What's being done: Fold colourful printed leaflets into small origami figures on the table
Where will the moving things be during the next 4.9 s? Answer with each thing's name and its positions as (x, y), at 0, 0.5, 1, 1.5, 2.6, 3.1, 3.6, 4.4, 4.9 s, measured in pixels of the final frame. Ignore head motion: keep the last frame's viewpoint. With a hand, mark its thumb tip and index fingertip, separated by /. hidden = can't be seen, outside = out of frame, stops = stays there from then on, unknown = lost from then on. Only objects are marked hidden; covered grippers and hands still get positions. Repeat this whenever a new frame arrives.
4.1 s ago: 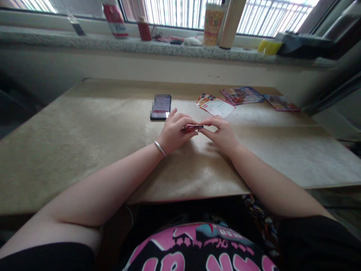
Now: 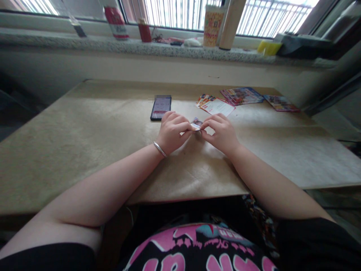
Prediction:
folded colourful printed leaflet: (196, 125) (196, 126) (196, 125) (196, 124) (198, 117) (198, 122) (197, 121) (197, 127) (196, 129)
left hand: (195, 130)/(192, 132) (195, 129)/(192, 131) (195, 130)/(193, 130) (196, 130)/(193, 130) (191, 130)/(182, 107) (188, 125)/(184, 108) (192, 130)/(181, 106) (190, 132)/(191, 128) (193, 134)/(196, 133)
right hand: (203, 130)/(202, 130) (204, 130)/(202, 130) (204, 130)/(202, 130) (201, 131)/(200, 131) (206, 121)/(210, 121) (203, 128)/(202, 126) (203, 125)/(204, 123) (201, 129)/(199, 127) (198, 133)/(198, 133)

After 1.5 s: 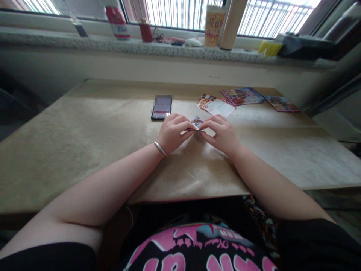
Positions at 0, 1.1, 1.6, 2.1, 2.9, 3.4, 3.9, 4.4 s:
folded colourful printed leaflet: (196, 124) (199, 117) (199, 122) (198, 121) (197, 127) (196, 129) (197, 128) (197, 126)
left hand: (196, 130)/(194, 130) (191, 130)/(183, 107) (189, 125)/(185, 108) (193, 130)/(182, 106) (190, 132)/(192, 128) (194, 134)/(196, 133) (195, 135)/(197, 131) (196, 136)/(197, 126)
right hand: (201, 132)/(200, 131) (206, 121)/(211, 121) (203, 128)/(203, 126) (204, 125)/(205, 123) (202, 129)/(200, 127) (199, 133)/(199, 133) unknown

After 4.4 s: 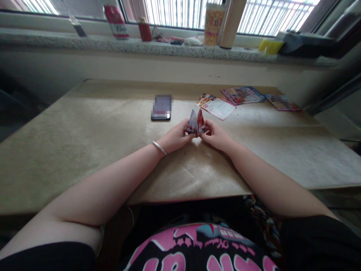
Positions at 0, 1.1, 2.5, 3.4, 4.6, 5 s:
left hand: (196, 136)/(197, 126) (195, 134)/(197, 134) (193, 125)/(192, 123) (195, 128)/(194, 128) (195, 129)/(195, 129) (201, 135)/(199, 124)
right hand: (196, 134)/(196, 129) (196, 134)/(197, 126) (198, 129)/(199, 128) (200, 129)/(200, 129) (200, 130)/(200, 131) (200, 126)/(200, 124)

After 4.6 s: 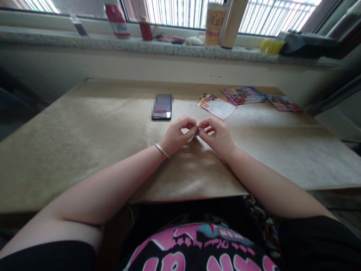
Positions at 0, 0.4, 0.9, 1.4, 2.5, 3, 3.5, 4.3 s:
left hand: (195, 129)/(196, 129) (201, 135)/(199, 124) (197, 130)/(199, 121) (194, 130)/(199, 119) (196, 136)/(196, 123) (195, 137)/(196, 125) (195, 133)/(197, 125) (193, 131)/(196, 126)
right hand: (200, 130)/(200, 131) (200, 126)/(201, 124) (199, 128)/(199, 122) (198, 129)/(198, 123) (195, 138)/(193, 129) (195, 141)/(193, 130) (196, 139)/(194, 130) (198, 132)/(197, 131)

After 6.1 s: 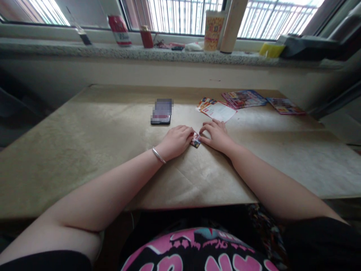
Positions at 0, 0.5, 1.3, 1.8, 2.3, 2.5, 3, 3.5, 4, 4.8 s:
left hand: (193, 137)/(195, 134) (194, 140)/(194, 129) (190, 138)/(191, 133) (192, 139)/(195, 138) (190, 135)/(190, 136) (189, 135)/(190, 135) (189, 136)/(191, 136) (188, 136)/(189, 138) (184, 136)/(186, 137) (187, 138)/(191, 135)

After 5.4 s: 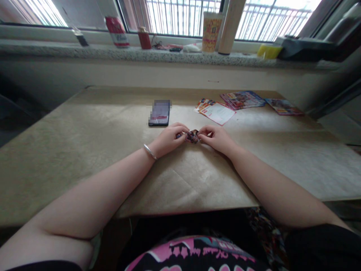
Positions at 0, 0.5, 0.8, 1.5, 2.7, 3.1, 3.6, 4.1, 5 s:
left hand: (187, 135)/(190, 136) (186, 136)/(189, 136) (184, 137)/(189, 137) (183, 141)/(186, 144) (187, 142)/(191, 136) (188, 143)/(191, 136) (185, 142)/(191, 136) (188, 143)/(193, 136) (183, 138)/(184, 140)

